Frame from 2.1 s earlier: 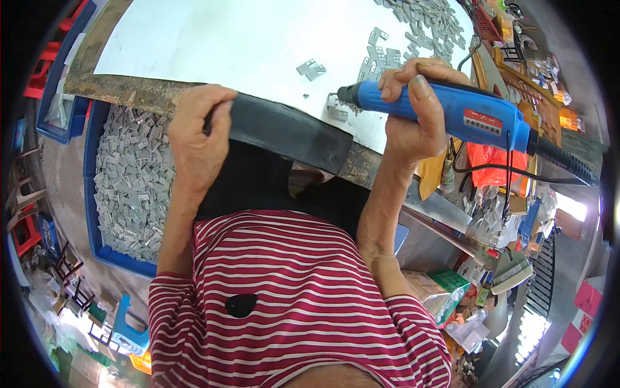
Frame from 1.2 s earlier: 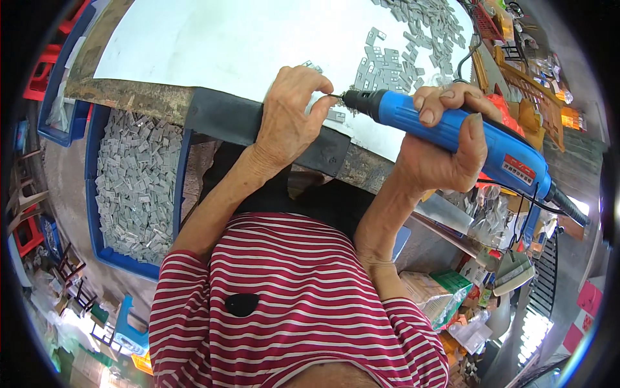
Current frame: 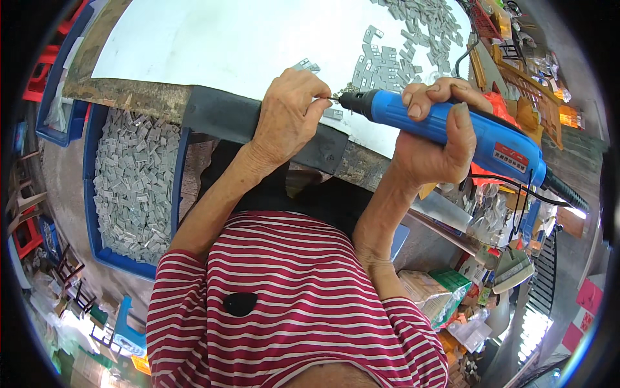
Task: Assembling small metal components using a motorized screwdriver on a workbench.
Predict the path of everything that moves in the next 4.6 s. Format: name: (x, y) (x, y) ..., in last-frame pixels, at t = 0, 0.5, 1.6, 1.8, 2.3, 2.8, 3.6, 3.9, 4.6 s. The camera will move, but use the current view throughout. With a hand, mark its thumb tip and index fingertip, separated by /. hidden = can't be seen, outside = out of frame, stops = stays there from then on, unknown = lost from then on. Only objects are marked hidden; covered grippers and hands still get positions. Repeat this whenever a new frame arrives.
blue electric screwdriver: (453, 127) (461, 134) (458, 136) (457, 134) (454, 121) (442, 98) (433, 88) (432, 88) (427, 86)
small grey metal plate: (313, 68) (309, 72) (322, 85) (322, 87) (324, 86) (318, 91) stops
left hand: (326, 103)/(323, 97) (295, 83)/(309, 68) (302, 86)/(325, 76) (302, 86)/(327, 76) (315, 93)/(320, 82) (311, 95)/(313, 88) stops
right hand: (462, 120)/(464, 85) (462, 120)/(476, 97) (451, 117)/(464, 96) (450, 115)/(463, 96) (450, 101)/(455, 76) (424, 67)/(439, 50) (402, 54)/(419, 39) (401, 58)/(415, 39) (394, 56)/(412, 39)

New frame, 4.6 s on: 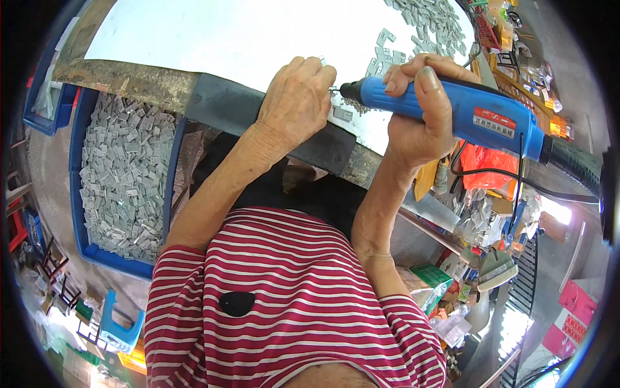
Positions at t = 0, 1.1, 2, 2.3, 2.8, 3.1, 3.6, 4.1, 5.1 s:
blue electric screwdriver: (451, 106) (450, 112) (455, 133) (459, 137) (462, 138) (464, 138) (477, 154) (478, 154) (474, 151)
small grey metal plate: (331, 92) (331, 93) (331, 91) (331, 90) (330, 92) (324, 91) (301, 90) (301, 93) (300, 96)
left hand: (324, 93)/(325, 84) (323, 92)/(332, 82) (322, 91)/(330, 83) (323, 93)/(332, 78) (337, 100)/(334, 86) (335, 95)/(330, 88) (344, 100)/(341, 94) (339, 104)/(341, 99) (337, 107)/(339, 91)
right hand: (427, 73)/(443, 58) (433, 81)/(449, 68) (452, 106)/(464, 88) (455, 113)/(472, 96) (463, 120)/(482, 100) (474, 128)/(485, 100) (505, 163)/(518, 132) (507, 158)/(516, 125) (498, 148)/(505, 120)

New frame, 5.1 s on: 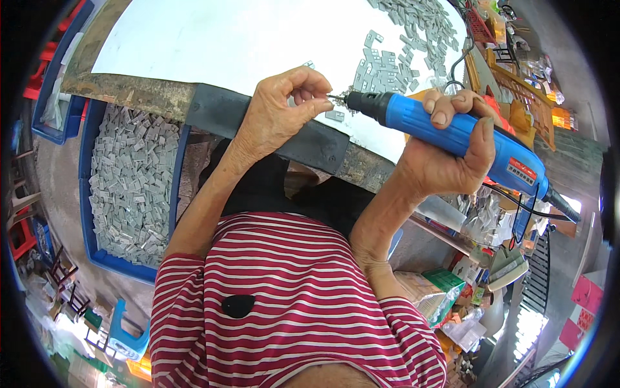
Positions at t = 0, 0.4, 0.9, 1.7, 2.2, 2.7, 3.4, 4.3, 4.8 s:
blue electric screwdriver: (461, 136) (457, 134) (455, 125) (465, 146) (466, 149) (469, 155) (461, 140) (456, 131) (448, 105)
small grey metal plate: (292, 100) (319, 94) (325, 95) hidden hidden hidden hidden (323, 99) (328, 99)
left hand: (328, 108)/(328, 93) (320, 96)/(324, 86) (319, 97)/(323, 87) (313, 103)/(322, 97) (314, 100)/(320, 100) (316, 101)/(317, 102) (313, 102)/(319, 101) (315, 97)/(323, 88) (320, 100)/(321, 92)
right hand: (485, 129)/(490, 101) (472, 118)/(480, 97) (460, 101)/(467, 85) (480, 128)/(489, 107) (484, 135)/(490, 114) (484, 141)/(491, 122) (474, 121)/(480, 102) (466, 108)/(467, 92) (437, 76)/(439, 60)

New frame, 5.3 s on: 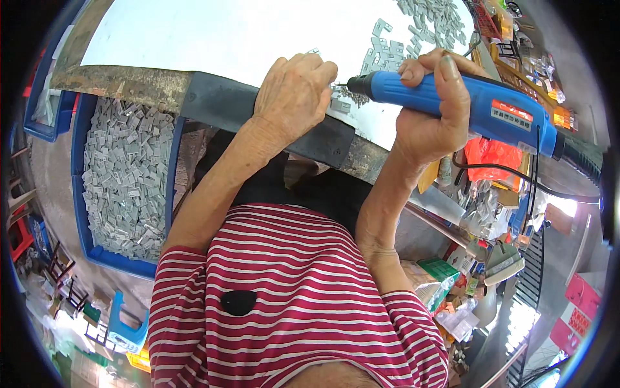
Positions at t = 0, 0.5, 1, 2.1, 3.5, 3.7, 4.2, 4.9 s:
blue electric screwdriver: (461, 101) (457, 98) (454, 95) (461, 105) (469, 125) (469, 125) (466, 124) (472, 120)
small grey metal plate: (334, 90) (335, 90) (335, 90) (334, 88) (318, 91) (318, 91) hidden hidden
left hand: (326, 90)/(327, 80) (328, 89)/(327, 81) (328, 89)/(326, 81) (326, 88)/(325, 82) (337, 91)/(332, 82) (336, 90)/(331, 82) (335, 90)/(332, 83) (333, 95)/(335, 89)

